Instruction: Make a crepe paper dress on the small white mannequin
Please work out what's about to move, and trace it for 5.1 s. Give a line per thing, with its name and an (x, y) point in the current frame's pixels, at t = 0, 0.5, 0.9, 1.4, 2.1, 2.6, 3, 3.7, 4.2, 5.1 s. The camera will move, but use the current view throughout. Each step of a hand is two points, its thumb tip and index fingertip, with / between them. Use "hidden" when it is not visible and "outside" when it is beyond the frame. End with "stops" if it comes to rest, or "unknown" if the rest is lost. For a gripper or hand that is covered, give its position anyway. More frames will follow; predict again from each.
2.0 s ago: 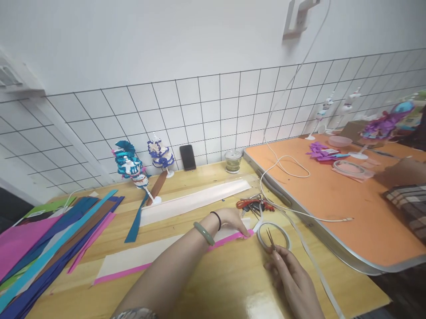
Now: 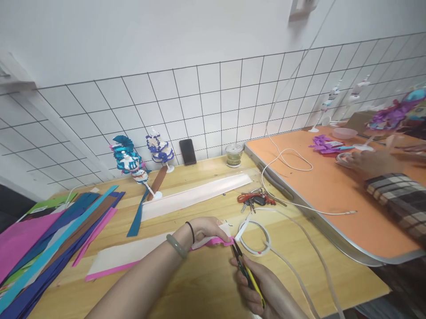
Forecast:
cream crepe paper strip with pink edge: (154, 246) (154, 247) (153, 247) (153, 247) (151, 247) (174, 248) (163, 248) (131, 259) (116, 219) (94, 274)
yellow and black thread snips: (246, 270) (243, 268) (240, 263) (239, 262) (238, 259) (227, 256) (228, 270) stops
white double-sided tape roll: (254, 237) (254, 237) (254, 237) (254, 237) (254, 237) (254, 237) (249, 237) (269, 228) (272, 227) (272, 227)
left hand: (233, 246)/(230, 241) (232, 243)/(229, 240) (230, 242)/(226, 240) (229, 241)/(225, 239) (230, 239)/(228, 237) (220, 217)/(221, 214) (200, 204)/(206, 196) (166, 195)/(166, 197) (173, 148)/(162, 157) (45, 103)/(46, 98)
right hand: (240, 254)/(233, 261) (237, 251)/(231, 258) (235, 245)/(228, 252) (235, 245)/(229, 253) (234, 245)/(230, 254) (230, 263)/(224, 251) (246, 258)/(239, 256) (234, 237)/(232, 231) (135, 242)/(152, 212) (140, 297)/(149, 293)

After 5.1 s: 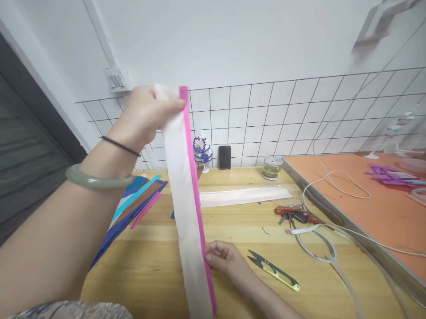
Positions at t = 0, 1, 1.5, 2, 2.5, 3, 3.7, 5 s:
cream crepe paper strip with pink edge: (189, 222) (204, 254) (227, 243) (234, 227) (227, 218) (226, 207) (218, 194) (214, 191)
yellow and black thread snips: (274, 270) (274, 270) (274, 270) (268, 266) (263, 262) (259, 259) (242, 212) (237, 218)
left hand: (186, 107)/(182, 103) (153, 200)/(153, 197) (203, 192)/(204, 193) (222, 163)/(220, 160) (224, 220)/(231, 238) (235, 212)/(236, 207) (225, 204)/(224, 194) (227, 207)/(225, 194)

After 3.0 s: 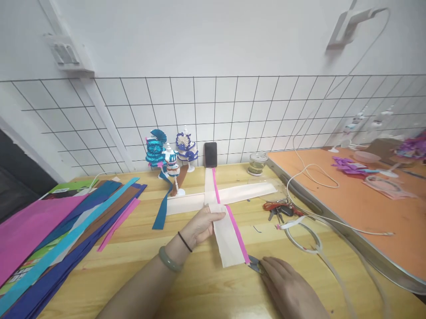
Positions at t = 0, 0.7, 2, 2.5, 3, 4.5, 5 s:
cream crepe paper strip with pink edge: (218, 211) (208, 196) (203, 193) (206, 195) (206, 196) (214, 196) (215, 197)
yellow and black thread snips: (256, 265) (226, 209) (222, 213) (226, 210) (230, 210) (212, 225) (212, 225)
left hand: (229, 215)/(229, 209) (216, 207)/(214, 196) (219, 210)/(215, 196) (221, 212)/(217, 202) (222, 210)/(223, 206) (221, 231)/(224, 223) (222, 232)/(224, 224)
right hand: (267, 277)/(257, 264) (222, 216)/(225, 224) (230, 214)/(231, 229) (223, 222)/(229, 230) (224, 221)/(228, 229) (223, 235)/(224, 250) (222, 238)/(226, 251)

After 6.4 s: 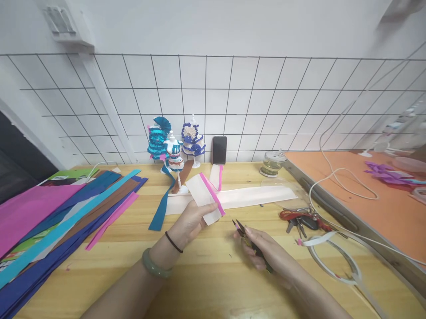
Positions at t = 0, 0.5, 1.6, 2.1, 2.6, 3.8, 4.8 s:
cream crepe paper strip with pink edge: (201, 187) (211, 201) (204, 204) stops
yellow and black thread snips: (248, 239) (248, 229) (249, 226) (256, 232) (269, 217) (257, 171) (258, 169)
left hand: (220, 203)/(219, 196) (228, 246)/(223, 245) (234, 228)/(229, 235) (236, 235)/(233, 244) (235, 240)/(233, 248) (190, 247)/(181, 248) (193, 247)/(182, 248)
right hand: (243, 225)/(234, 238) (240, 232)/(238, 222) (241, 230)/(240, 219) (238, 232)/(242, 217) (255, 216)/(259, 206) (251, 173)/(252, 172) (254, 165)/(255, 164)

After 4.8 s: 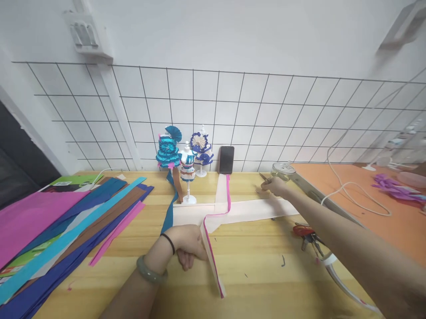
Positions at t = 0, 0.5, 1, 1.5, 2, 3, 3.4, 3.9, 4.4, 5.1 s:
cream crepe paper strip with pink edge: (212, 218) (213, 222) (233, 230) (228, 225) (215, 205) (211, 199) stops
yellow and black thread snips: (268, 181) (234, 250) (285, 276) (272, 295) (268, 255) (268, 247) (269, 247) (268, 246) (263, 255) (265, 262)
left hand: (207, 264)/(195, 265) (212, 265)/(198, 266) (244, 303)/(253, 290) (242, 231)/(245, 224) (235, 219)/(235, 209) (244, 229)/(241, 225) (242, 225)/(238, 218) (245, 229)/(239, 218) (245, 228)/(238, 217) (248, 230)/(241, 216)
right hand: (264, 176)/(264, 175) (217, 256)/(223, 265) (269, 284)/(270, 296) (254, 302)/(274, 311) (252, 259)/(249, 260) (250, 245)/(258, 264) (251, 245)/(260, 261) (256, 240)/(262, 260) (257, 241)/(257, 254) (256, 244)/(258, 260)

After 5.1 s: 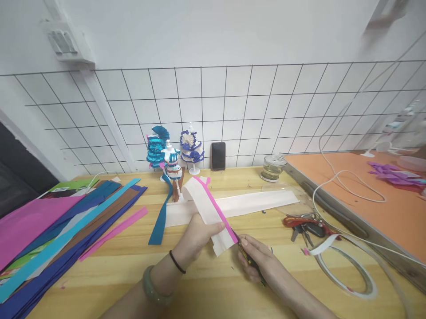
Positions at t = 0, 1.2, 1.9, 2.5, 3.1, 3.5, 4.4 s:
cream crepe paper strip with pink edge: (200, 195) (200, 196) (200, 196) (204, 196) (204, 196) (204, 197) (208, 193)
yellow and black thread snips: (247, 254) (243, 247) (244, 246) stops
left hand: (230, 224)/(225, 211) (230, 225)/(225, 214) (231, 226)/(225, 215) (236, 232)/(233, 222) (238, 233)/(234, 223) (238, 235)/(233, 226) (233, 225)/(233, 222)
right hand: (238, 237)/(241, 253) (240, 237)/(244, 253) (240, 236)/(245, 253) (238, 236)/(238, 248) (238, 236)/(235, 246) (240, 235)/(238, 249) (242, 235)/(240, 247)

